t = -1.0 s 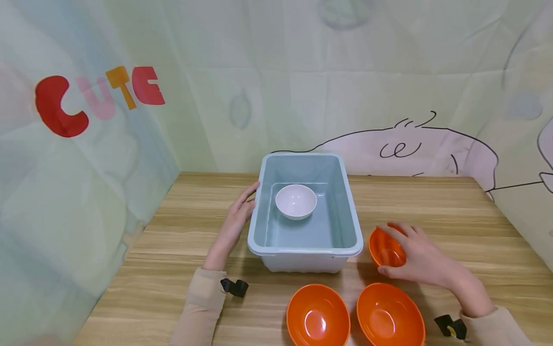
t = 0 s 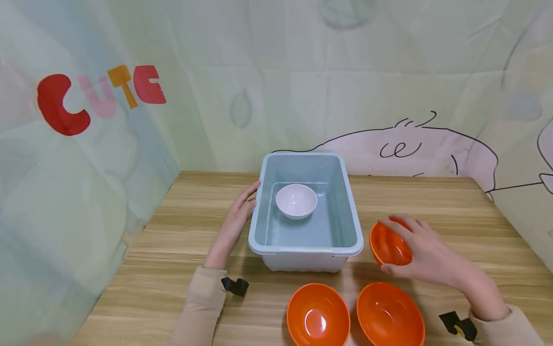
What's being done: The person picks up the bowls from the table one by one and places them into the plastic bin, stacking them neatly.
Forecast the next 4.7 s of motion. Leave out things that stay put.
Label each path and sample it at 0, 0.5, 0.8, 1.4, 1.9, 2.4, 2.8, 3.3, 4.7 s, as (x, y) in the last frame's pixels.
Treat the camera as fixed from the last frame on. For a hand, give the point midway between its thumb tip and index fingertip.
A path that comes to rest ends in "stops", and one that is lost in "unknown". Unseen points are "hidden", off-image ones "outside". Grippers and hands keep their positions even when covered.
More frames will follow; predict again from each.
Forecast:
small orange bowl: (393, 243) (394, 239) (393, 236) (390, 229) (386, 221) (380, 214) (375, 205) (369, 198) (342, 183)
right hand: (367, 242) (366, 238) (366, 234) (363, 229) (358, 223) (353, 214) (349, 207) (343, 198) (319, 182)

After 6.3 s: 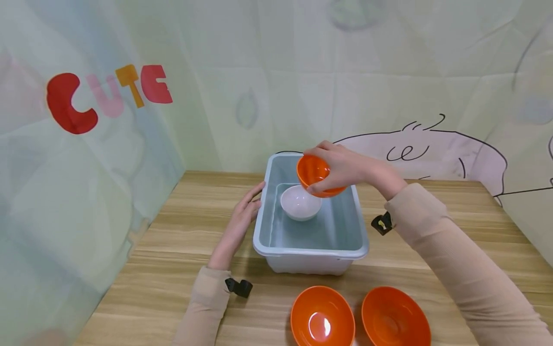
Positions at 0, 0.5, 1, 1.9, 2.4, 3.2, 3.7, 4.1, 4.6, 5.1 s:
small orange bowl: (321, 175) (317, 176) (312, 178) (304, 181) (303, 183) (303, 189) (303, 194) (302, 196) stops
right hand: (297, 171) (292, 172) (288, 175) (279, 178) (278, 181) (278, 188) (278, 190) (278, 191) stops

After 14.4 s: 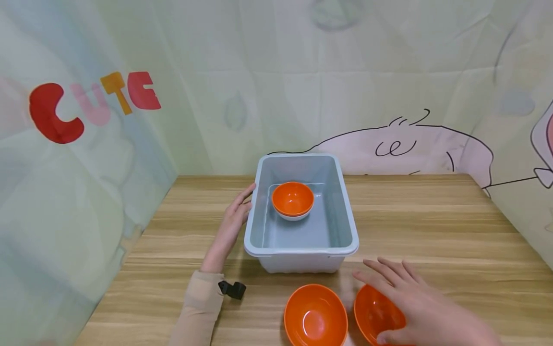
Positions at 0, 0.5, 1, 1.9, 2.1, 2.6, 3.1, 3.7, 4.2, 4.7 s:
large orange bowl: (388, 314) (388, 314) (388, 314) (388, 314) (388, 314) (388, 314) (389, 313) (390, 310) (395, 303) (397, 295)
right hand: (352, 301) (347, 304) (346, 313) (346, 318) (346, 319) (345, 318) (347, 318) (350, 314) (355, 306) (358, 297)

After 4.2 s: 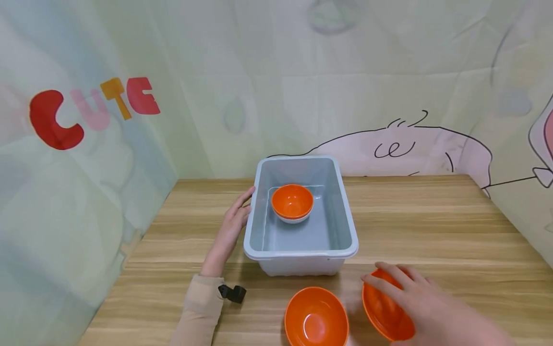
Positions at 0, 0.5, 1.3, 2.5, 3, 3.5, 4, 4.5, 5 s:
large orange bowl: (395, 305) (397, 297) (401, 278) (384, 227) (363, 208) (345, 203) (335, 202) (327, 198) (320, 194)
right hand: (355, 308) (358, 300) (367, 282) (349, 231) (333, 211) (318, 207) (307, 206) (302, 203) (294, 199)

